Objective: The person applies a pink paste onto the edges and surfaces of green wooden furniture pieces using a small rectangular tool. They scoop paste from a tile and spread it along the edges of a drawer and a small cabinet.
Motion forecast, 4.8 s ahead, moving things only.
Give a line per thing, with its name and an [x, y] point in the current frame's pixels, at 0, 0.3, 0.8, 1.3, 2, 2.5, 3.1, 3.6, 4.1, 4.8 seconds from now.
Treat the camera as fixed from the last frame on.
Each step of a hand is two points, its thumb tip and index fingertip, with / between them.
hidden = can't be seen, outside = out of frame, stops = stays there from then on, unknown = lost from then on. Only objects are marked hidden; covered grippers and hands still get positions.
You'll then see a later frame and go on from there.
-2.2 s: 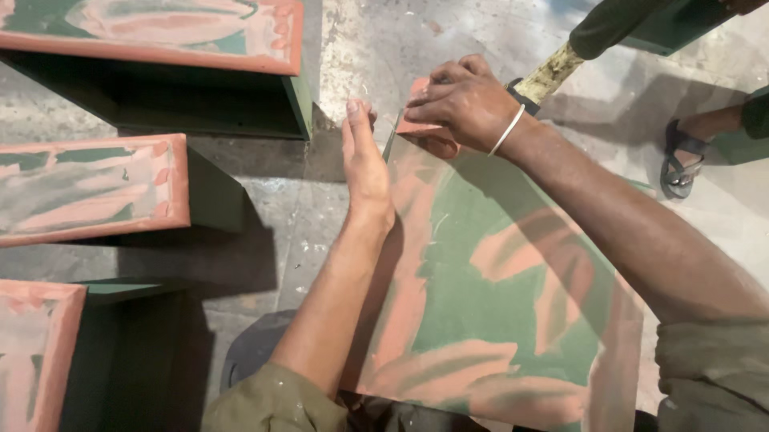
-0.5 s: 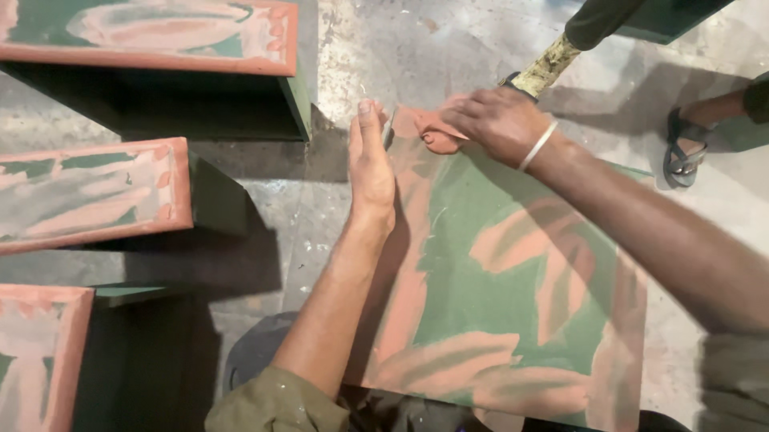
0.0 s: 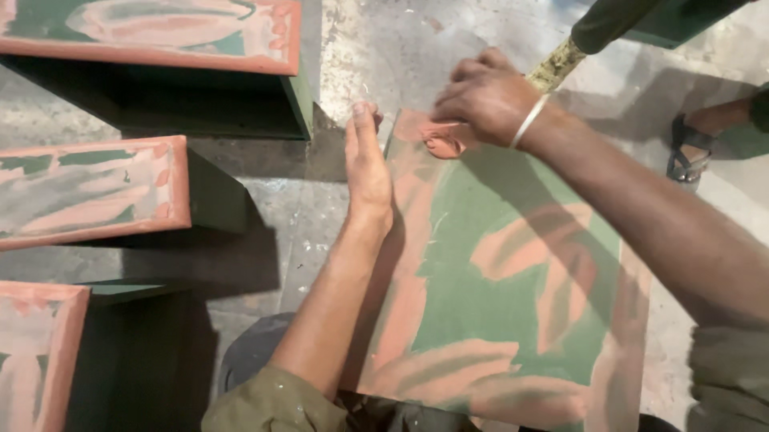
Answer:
small rectangular putty scraper: [449, 116] [423, 105] [423, 106] [424, 112] [431, 102] [418, 123] [478, 131] [444, 152] [531, 157] [498, 168]
left hand: [358, 115]/[375, 109] [353, 115]/[368, 107] [354, 115]/[370, 108] [362, 114]/[380, 109] [363, 115]/[376, 105] [369, 115]/[385, 108] [378, 111]/[392, 99] [390, 113]/[406, 106] [384, 121]/[400, 112] [414, 134]/[426, 128]
right hand: [447, 134]/[436, 119] [439, 122]/[420, 110] [435, 127]/[417, 112] [444, 130]/[422, 115] [438, 123]/[418, 99] [441, 128]/[412, 122] [507, 138]/[465, 125] [457, 157]/[441, 143] [563, 161]/[519, 156] [515, 179]/[497, 168]

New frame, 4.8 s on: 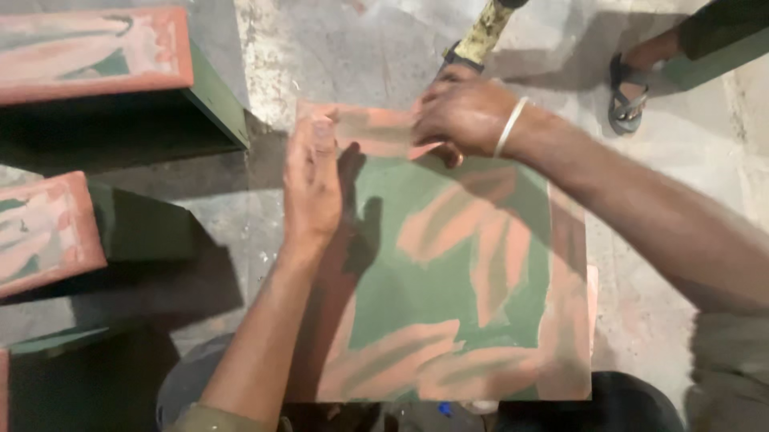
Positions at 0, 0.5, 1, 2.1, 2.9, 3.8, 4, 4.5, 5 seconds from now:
small rectangular putty scraper: [429, 144] [551, 133] [570, 127] [578, 117] [544, 123] [528, 143] [526, 117] [499, 110] [584, 140]
small green wooden cabinet: [440, 247] [431, 246] [442, 247] [423, 239] [428, 245] [417, 223] [416, 228] stops
left hand: [319, 129]/[339, 119] [322, 116]/[345, 110] [351, 117]/[382, 113] [385, 111]/[395, 111] [403, 124]/[395, 123] [396, 138]/[387, 117] [397, 140]/[389, 120] [404, 149]/[395, 127] [397, 147]/[388, 126]
right hand: [447, 152]/[428, 145] [573, 150]/[555, 127] [570, 142]/[565, 118] [577, 114]/[592, 119] [558, 133]/[536, 111] [551, 154]/[522, 142] [542, 125]/[509, 107] [507, 113]/[485, 104] [609, 149]/[575, 143]

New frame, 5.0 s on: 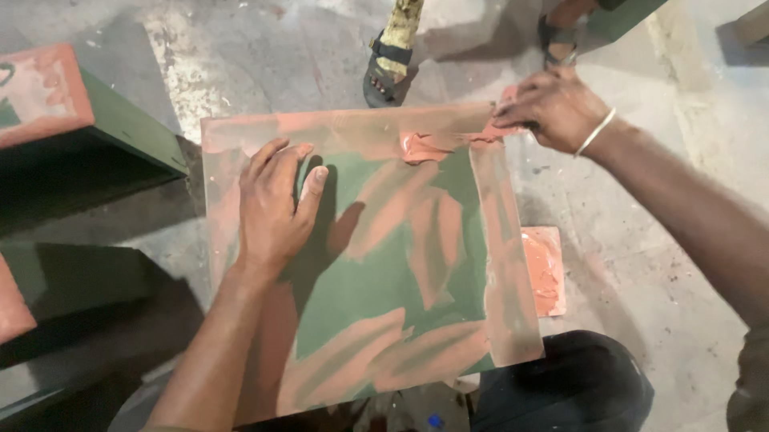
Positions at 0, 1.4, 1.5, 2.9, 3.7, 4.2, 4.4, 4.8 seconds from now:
small rectangular putty scraper: [503, 118] [507, 100] [503, 108] [498, 94] [472, 118] [433, 120] [370, 180] [515, 83]
small green wooden cabinet: [367, 250] [370, 246] [368, 246] [388, 233] [418, 222] [411, 218] stops
left hand: [321, 172]/[308, 152] [346, 177]/[330, 155] [346, 177]/[329, 154] [361, 169]/[345, 144] [325, 166]/[310, 145] [290, 166]/[279, 150] [294, 167]/[281, 149] [299, 154]/[286, 138]
right hand: [528, 122]/[497, 122] [526, 111]/[497, 101] [526, 125]/[497, 117] [522, 103]/[494, 94] [469, 109]/[491, 103] [430, 138]/[418, 120] [387, 184]/[378, 169] [512, 82]/[531, 89]

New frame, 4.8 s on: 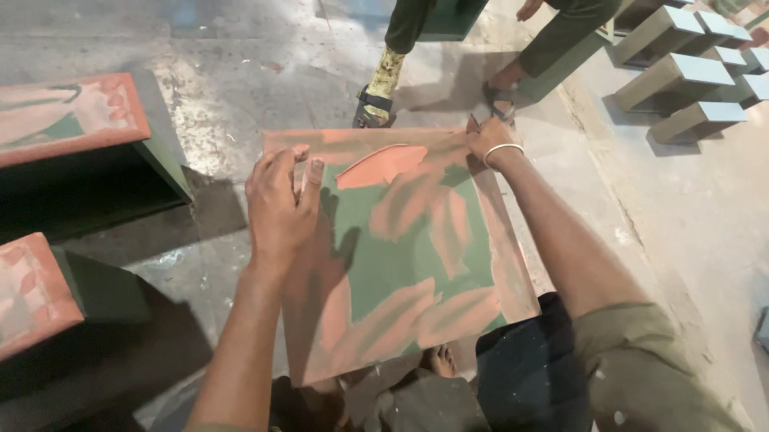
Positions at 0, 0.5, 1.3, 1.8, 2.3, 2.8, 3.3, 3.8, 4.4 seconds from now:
small rectangular putty scraper: [473, 127] [313, 169] [444, 135] [351, 134] [267, 138] [312, 232] [316, 217] [280, 187] [425, 328]
left hand: [317, 158]/[303, 149] [294, 140]/[287, 130] [282, 154]/[274, 142] [226, 153]/[238, 145] [142, 170]/[169, 147] [188, 158]/[208, 150] [209, 157]/[221, 154] [204, 157]/[214, 150] [235, 186]/[243, 179]
right hand: [471, 126]/[486, 132] [317, 178]/[329, 178] [441, 136]/[452, 138] [344, 130]/[358, 136] [268, 150]/[275, 154] [342, 234]/[321, 230] [327, 215]/[320, 208] [283, 190]/[285, 181] [438, 345]/[407, 317]

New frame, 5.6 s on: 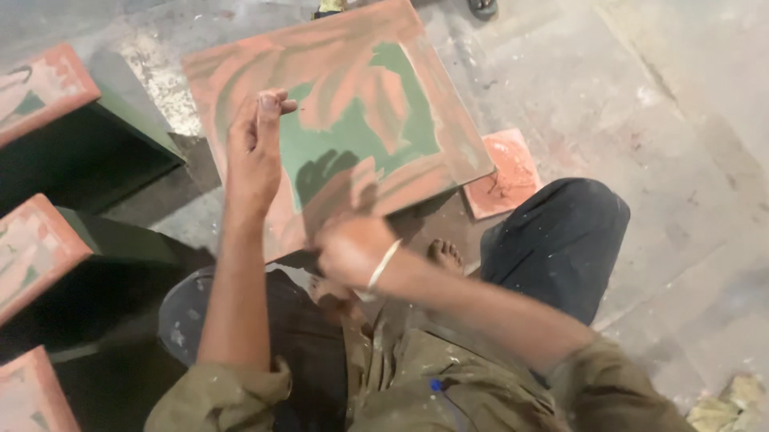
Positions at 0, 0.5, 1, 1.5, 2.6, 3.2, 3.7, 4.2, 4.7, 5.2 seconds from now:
small rectangular putty scraper: hidden [554, 123] [498, 197] [477, 210] [488, 176] [569, 127] [463, 151] [351, 161] [349, 161] [264, 149]
small green wooden cabinet: [336, 126] [312, 111] [361, 89] [381, 85] [365, 91] [329, 104] [304, 72] [258, 75] [243, 74] [243, 67]
left hand: [268, 101]/[287, 99] [449, 131]/[444, 114] [471, 142]/[460, 136] [491, 145]/[474, 142] [477, 117]/[458, 104] [474, 124]/[461, 110] [371, 91]/[345, 77] [260, 39]/[243, 45] [233, 44]/[229, 45] [181, 7]/outside
right hand: [324, 257]/[329, 250] [557, 127]/[555, 118] [504, 201]/[503, 195] [472, 216]/[470, 214] [486, 171]/[484, 172] [586, 127]/[577, 130] [473, 160]/[468, 146] [367, 182]/[355, 150] [353, 173]/[348, 155] [290, 172]/[253, 145]

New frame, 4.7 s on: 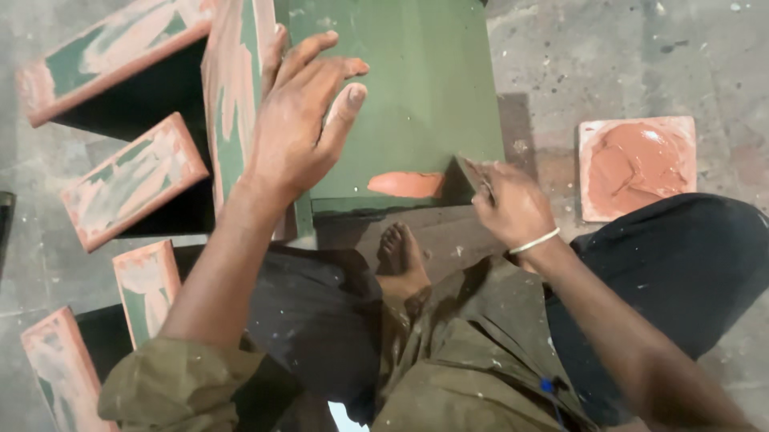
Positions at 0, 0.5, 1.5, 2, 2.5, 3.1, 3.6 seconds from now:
small rectangular putty scraper: [476, 178] [370, 195] [361, 239] [367, 231] [371, 187] [369, 176] [358, 127]
small green wooden cabinet: [367, 108] [364, 108] [354, 112] [350, 109] [355, 105] stops
left hand: [354, 92]/[357, 77] [302, 74]/[332, 34] [271, 60]/[335, 35] [331, 71]/[357, 27] [296, 55]/[332, 6] [256, 41]/outside [208, 47]/outside
right hand: [476, 193]/[477, 169] [389, 223]/[360, 191] [381, 256]/[347, 216] [379, 252]/[352, 224] [398, 207]/[373, 177] [382, 205]/[346, 163] [381, 156]/[360, 126]

